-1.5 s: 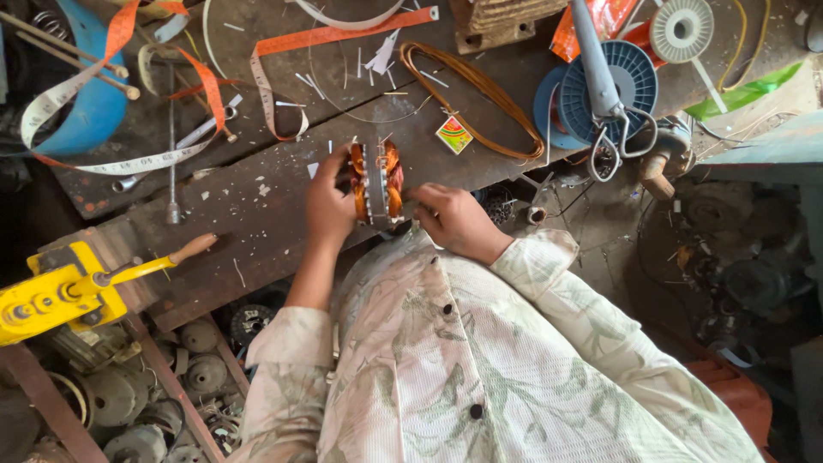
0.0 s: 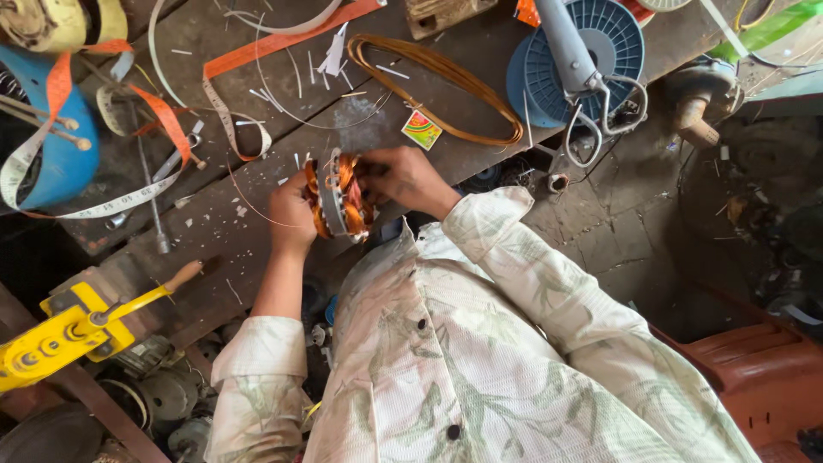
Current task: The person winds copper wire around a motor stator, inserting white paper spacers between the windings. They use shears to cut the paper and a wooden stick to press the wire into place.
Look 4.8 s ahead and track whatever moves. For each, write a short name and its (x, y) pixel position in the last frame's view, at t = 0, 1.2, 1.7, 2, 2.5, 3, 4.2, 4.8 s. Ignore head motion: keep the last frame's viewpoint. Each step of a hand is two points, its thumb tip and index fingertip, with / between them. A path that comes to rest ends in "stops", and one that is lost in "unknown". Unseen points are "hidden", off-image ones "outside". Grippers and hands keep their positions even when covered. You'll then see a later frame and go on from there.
left hand: (326, 180)/(328, 174) (334, 184)/(328, 165) (341, 246)/(330, 211) (365, 240)/(339, 216) (360, 243)/(333, 223) (353, 244)/(330, 219) (340, 229)/(313, 186) (335, 223)/(309, 174)
right hand: (365, 182)/(353, 165) (367, 186)/(361, 161) (379, 222)/(365, 205) (377, 223)/(370, 208) (380, 221)/(369, 208) (381, 225)/(366, 210) (461, 131)/(466, 123) (420, 136)/(433, 112)

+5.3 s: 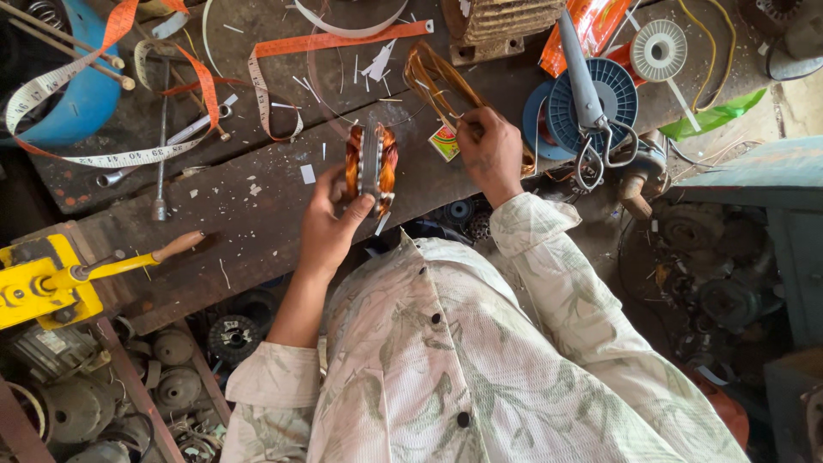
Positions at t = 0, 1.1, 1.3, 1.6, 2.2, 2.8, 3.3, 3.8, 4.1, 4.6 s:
motor stator with copper windings: (370, 170) (375, 175) (378, 172) (384, 154) (384, 154) (384, 154) (384, 154) (384, 154) (384, 154) (369, 180)
thick oval copper wire coil: (454, 102) (453, 132) (471, 158) (457, 158) (428, 112) (465, 133) (459, 126) (464, 133) (467, 166) (469, 156)
left hand: (371, 198)/(351, 163) (395, 207)/(345, 157) (393, 208)/(330, 160) (443, 195)/(437, 168) (425, 161)/(430, 160) (410, 190)/(411, 165) (402, 167)/(409, 137) (396, 191)/(391, 134) (340, 208)/(333, 191) (365, 224)/(361, 213)
right hand: (460, 123)/(466, 120) (486, 157)/(490, 142) (483, 169)/(482, 149) (474, 173)/(465, 149) (440, 200)/(443, 158) (540, 31)/(543, 31) (438, 204)/(430, 189) (410, 190)/(403, 182) (435, 197)/(422, 187) (441, 193)/(429, 177)

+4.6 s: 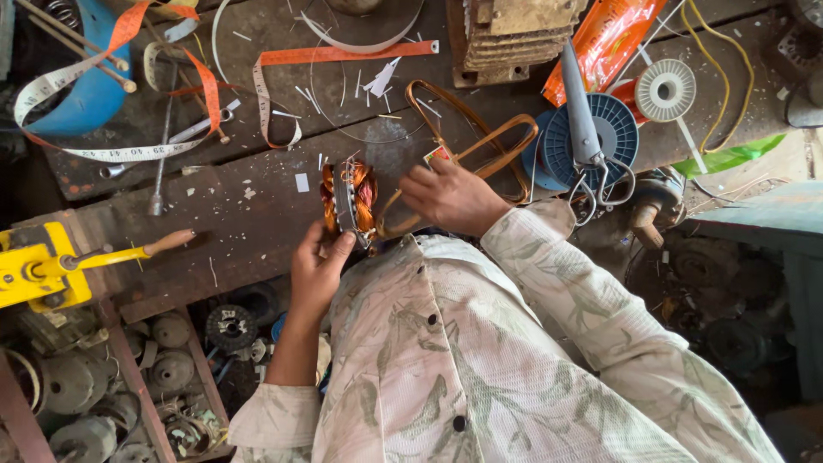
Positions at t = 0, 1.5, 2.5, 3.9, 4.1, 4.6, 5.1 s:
thick oval copper wire coil: (458, 177) (365, 212) (316, 235) (307, 242) (319, 235) stops
left hand: (349, 236)/(346, 224) (346, 214)/(345, 190) (349, 214)/(343, 194) (335, 231)/(341, 215) (298, 195)/(288, 190) (301, 187)/(296, 179) (302, 185)/(291, 179)
right hand: (425, 213)/(415, 196) (397, 205)/(391, 190) (383, 199)/(377, 184) (389, 205)/(375, 197) (391, 205)/(379, 202) (389, 205)/(379, 194) (388, 201)/(381, 193)

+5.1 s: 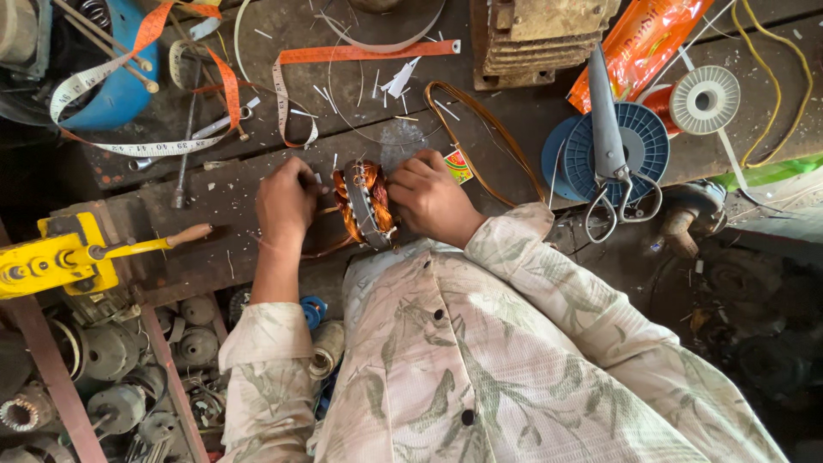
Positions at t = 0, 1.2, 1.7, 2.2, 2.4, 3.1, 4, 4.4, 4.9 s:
motor stator with copper windings: (364, 203) (356, 207) (368, 218) (368, 218) (368, 218) (357, 207) (342, 209) stops
thick oval copper wire coil: (329, 230) (315, 220) stops
small white rectangular paper spacer: hidden hidden (364, 158) (389, 161) (391, 155) (396, 185) (378, 191) (380, 193) hidden
left hand: (319, 183)/(309, 177) (315, 184)/(302, 182) (360, 156)/(356, 136) (383, 156)/(381, 142) (387, 171)/(386, 144) (330, 178)/(331, 155) (345, 195)/(343, 174) (348, 203)/(344, 174) (353, 207)/(345, 171)
right hand: (401, 204)/(395, 196) (375, 215)/(359, 208) (393, 176)/(387, 158) (389, 178)/(392, 145) (404, 163)/(403, 143) (407, 186)/(407, 175) (393, 200)/(379, 181) (389, 202)/(379, 184) (391, 204)/(389, 194)

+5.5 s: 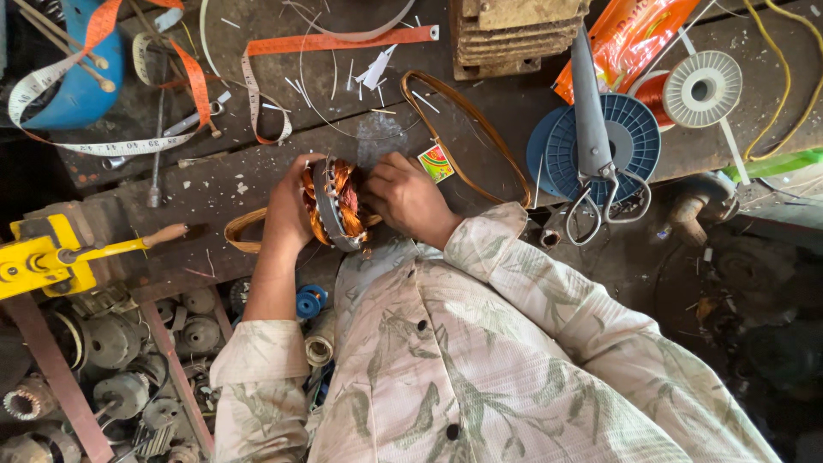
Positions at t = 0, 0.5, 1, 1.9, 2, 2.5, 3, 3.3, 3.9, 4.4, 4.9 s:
thick oval copper wire coil: (256, 230) (256, 230) (256, 230) (256, 230) (256, 230) (256, 230) (256, 230) (256, 230) (256, 230) (311, 226) (299, 225)
left hand: (332, 193)/(330, 168) (335, 201)/(327, 164) (327, 198)/(326, 161) (334, 202)/(327, 163) (334, 199)/(329, 163) (329, 197)/(331, 163) (336, 200)/(330, 162) (333, 201)/(329, 162) (336, 208)/(326, 170) (341, 258)/(339, 235) (331, 239)/(335, 230)
right hand: (371, 204)/(369, 190) (371, 204)/(371, 192) (372, 200)/(376, 194) (371, 203)/(373, 194) (371, 205)/(372, 195) (374, 211)/(371, 186) (373, 209)/(373, 195) (378, 198)/(368, 188) (369, 204)/(371, 191) (390, 240)/(369, 219) (390, 241)/(374, 213)

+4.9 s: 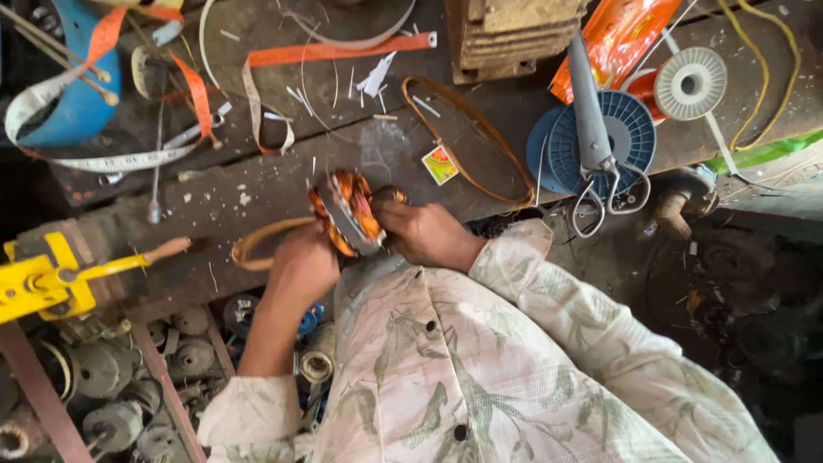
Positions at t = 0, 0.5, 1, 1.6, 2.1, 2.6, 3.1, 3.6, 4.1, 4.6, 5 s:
motor stator with copper windings: (347, 213) (355, 227) (347, 226) (350, 229) (349, 227) (345, 230) (349, 231) (345, 223) (344, 228) stops
thick oval copper wire coil: (311, 231) (315, 229) (318, 232) (316, 242) (312, 235) (321, 228) (329, 228) (331, 223) (331, 225) (360, 213) (363, 212)
left hand: (333, 247)/(337, 238) (336, 249)/(344, 239) (291, 273)/(300, 247) (287, 277)/(300, 255) (339, 264)/(336, 240) (336, 241)/(336, 230) (348, 244)/(341, 220) (342, 238)/(340, 215) (340, 235)/(332, 218) (335, 240)/(335, 238) (335, 240)/(333, 239)
right hand: (393, 246)/(376, 219) (386, 237)/(379, 222) (385, 238)/(380, 228) (386, 244)/(384, 239) (385, 237)/(376, 220) (384, 227)/(378, 219) (381, 227)/(375, 215) (371, 227)/(371, 213) (380, 225)/(375, 207) (389, 221)/(380, 199) (377, 223)/(381, 209)

